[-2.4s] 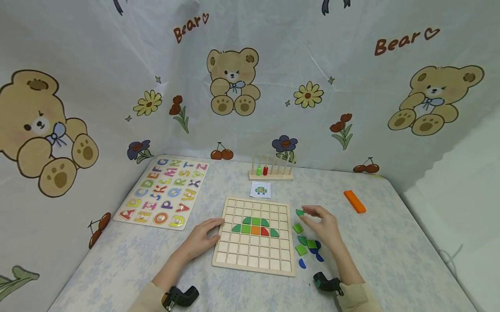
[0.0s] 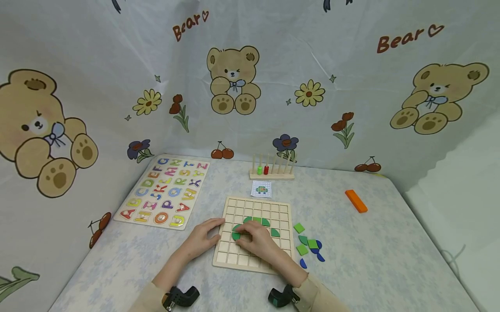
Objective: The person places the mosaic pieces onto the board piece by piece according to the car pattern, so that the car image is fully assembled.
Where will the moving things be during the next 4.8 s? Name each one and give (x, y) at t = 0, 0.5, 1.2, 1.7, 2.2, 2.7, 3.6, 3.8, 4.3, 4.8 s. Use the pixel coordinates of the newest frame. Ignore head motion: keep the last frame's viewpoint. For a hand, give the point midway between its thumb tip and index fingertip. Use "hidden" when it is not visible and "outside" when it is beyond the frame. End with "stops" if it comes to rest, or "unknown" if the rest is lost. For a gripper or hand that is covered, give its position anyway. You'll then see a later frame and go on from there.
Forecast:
right hand: (238, 238) (237, 238) (237, 238) (241, 227) (272, 214) (297, 212) (306, 221) (305, 223) (302, 228) (304, 227)

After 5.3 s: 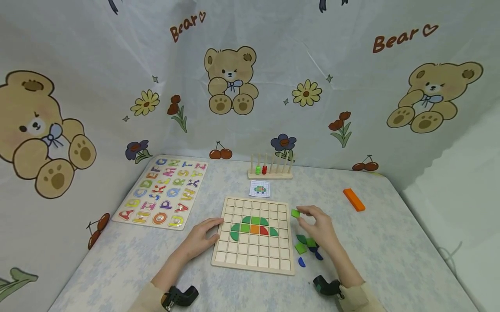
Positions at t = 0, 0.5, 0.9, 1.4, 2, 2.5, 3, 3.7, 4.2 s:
light green square tile: (295, 213) (273, 214) (255, 219) (245, 227) (243, 235) stops
right hand: (300, 215) (279, 215) (260, 220) (249, 229) (246, 236) (246, 237) (244, 239) (245, 239) (261, 227)

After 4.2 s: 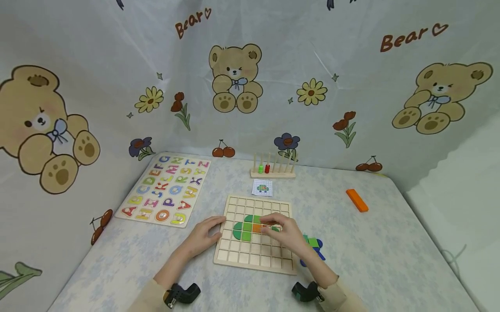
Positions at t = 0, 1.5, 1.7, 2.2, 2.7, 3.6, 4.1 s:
right hand: (264, 227) (310, 241) (309, 241) (308, 242) (307, 241) (304, 248) (304, 248)

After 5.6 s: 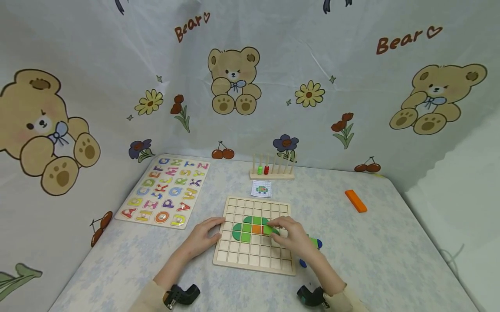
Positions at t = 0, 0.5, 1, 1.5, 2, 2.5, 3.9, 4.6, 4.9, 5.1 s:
light green square tile: (268, 230) (256, 235) stops
right hand: (272, 231) (259, 235) (259, 239) (258, 239) (259, 240) (266, 235) (316, 242) stops

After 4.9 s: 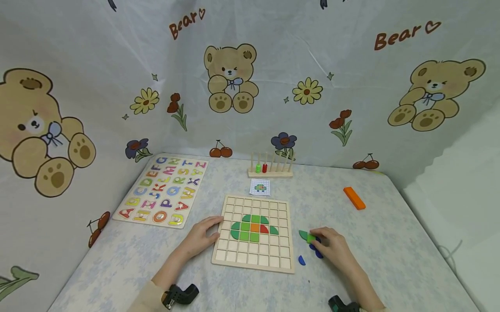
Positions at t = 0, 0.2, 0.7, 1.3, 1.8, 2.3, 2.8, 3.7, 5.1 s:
light green square tile: (310, 238) (310, 237) (312, 236) (300, 228) (282, 227) (268, 231) (264, 236) stops
right hand: (314, 239) (314, 238) (316, 239) (305, 230) (286, 229) (272, 233) (267, 237) (267, 239) (288, 224)

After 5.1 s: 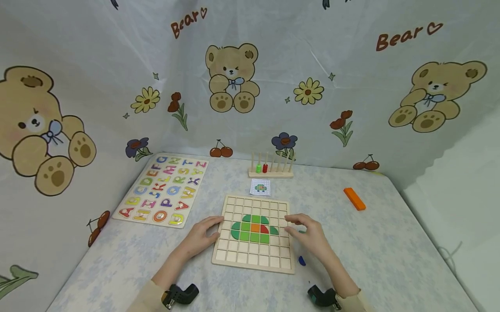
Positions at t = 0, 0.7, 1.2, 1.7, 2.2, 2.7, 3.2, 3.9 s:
dark green quarter-circle tile: (303, 234) (303, 234) (303, 234) (303, 233) (301, 230) (290, 229) (278, 233) (274, 237)
right hand: (288, 225) (313, 231) (311, 233) (308, 236) (306, 232) (296, 230) (282, 232) (278, 238)

